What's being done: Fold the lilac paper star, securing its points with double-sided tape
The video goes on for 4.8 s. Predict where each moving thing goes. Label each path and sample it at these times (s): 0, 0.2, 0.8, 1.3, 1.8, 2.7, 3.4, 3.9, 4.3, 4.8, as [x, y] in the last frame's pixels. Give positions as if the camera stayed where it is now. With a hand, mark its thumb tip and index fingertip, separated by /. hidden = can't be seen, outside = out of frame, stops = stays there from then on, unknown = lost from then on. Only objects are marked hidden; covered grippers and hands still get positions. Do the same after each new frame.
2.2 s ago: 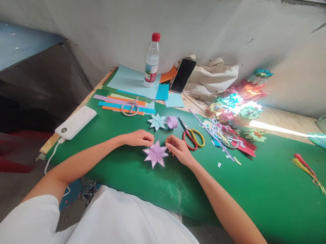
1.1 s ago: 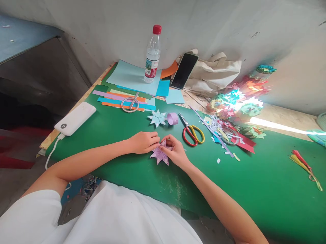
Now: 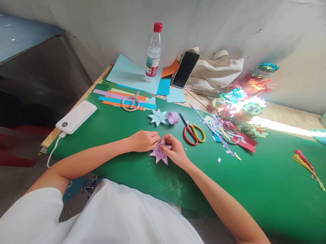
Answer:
lilac paper star: [160, 152] [160, 152] [161, 147] [158, 145] [159, 147] [160, 146] [160, 151] [158, 151] [158, 145] [157, 149]
left hand: [157, 142]/[154, 143] [157, 142]/[155, 143] [160, 141]/[157, 141] [159, 141]/[159, 140] [159, 143]/[160, 142] [159, 141]/[159, 140] [162, 146]/[158, 139] [163, 149]/[161, 140] [162, 143]/[158, 136] [161, 147]/[159, 139]
right hand: [159, 145]/[162, 143] [159, 144]/[162, 142] [164, 140]/[170, 141] [163, 142]/[161, 138] [165, 140]/[163, 141] [216, 121]/[215, 123] [187, 128]/[185, 132] [165, 139]/[166, 144] [167, 140]/[167, 141] [164, 145]/[164, 147]

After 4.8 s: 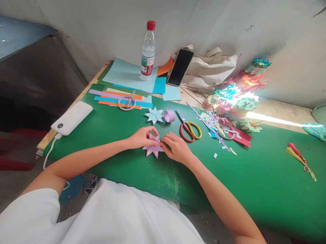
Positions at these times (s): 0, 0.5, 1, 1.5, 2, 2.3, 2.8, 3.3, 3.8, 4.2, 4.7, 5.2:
left hand: [158, 144]/[156, 136] [157, 144]/[156, 137] [157, 143]/[156, 137] [158, 142]/[156, 136] [157, 137]/[155, 135] [159, 141]/[156, 134] [158, 143]/[157, 137] [158, 144]/[158, 137] [158, 144]/[158, 137] [159, 142]/[157, 136] [158, 140]/[155, 132] [160, 146]/[158, 137]
right hand: [161, 143]/[161, 145] [161, 142]/[161, 144] [163, 142]/[163, 146] [167, 138]/[166, 143] [217, 122]/[218, 128] [202, 123]/[200, 121] [162, 141]/[164, 145] [162, 142]/[162, 147] [162, 142]/[162, 145] [165, 138]/[165, 143] [214, 120]/[217, 116] [169, 136]/[167, 136]

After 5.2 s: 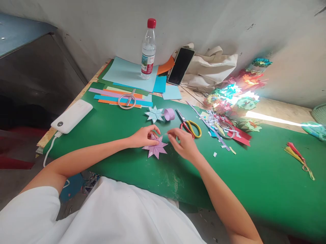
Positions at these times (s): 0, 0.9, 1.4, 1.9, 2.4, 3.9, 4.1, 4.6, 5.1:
right hand: [169, 135]/[167, 135] [165, 137]/[166, 140] [168, 140]/[161, 139] [171, 138]/[163, 137] [164, 140]/[163, 141] [162, 142]/[162, 146] [163, 142]/[162, 145] [176, 133]/[176, 136] [219, 120]/[224, 117]

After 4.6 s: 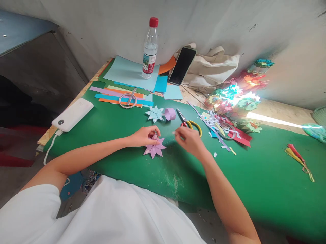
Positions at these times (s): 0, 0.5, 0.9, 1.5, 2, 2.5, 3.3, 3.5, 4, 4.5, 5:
right hand: [177, 133]/[176, 136] [220, 120]/[225, 117] [221, 119]/[228, 115] [183, 125]/[180, 126] [158, 139]/[159, 142] [165, 134]/[166, 134] [162, 138]/[162, 144] [163, 137]/[162, 143] [162, 138]/[162, 142] [218, 117]/[220, 113] [201, 123]/[197, 122]

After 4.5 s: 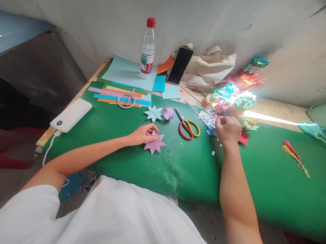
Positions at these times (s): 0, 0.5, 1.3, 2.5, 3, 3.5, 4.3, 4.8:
right hand: [215, 116]/[218, 112] [199, 122]/[195, 121] [163, 134]/[164, 136] [161, 140]/[162, 144] [162, 139]/[163, 145] [163, 138]/[162, 143] [160, 141]/[163, 144] [160, 142]/[163, 145]

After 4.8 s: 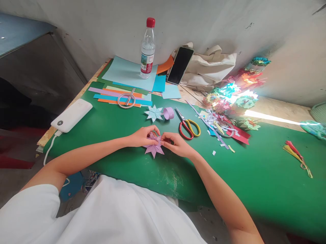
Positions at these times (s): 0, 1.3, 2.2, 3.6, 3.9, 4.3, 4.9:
right hand: [160, 141]/[163, 145] [161, 139]/[163, 140] [161, 140]/[162, 145] [213, 118]/[215, 115] [179, 127]/[178, 129] [160, 137]/[161, 140] [161, 138]/[163, 140]

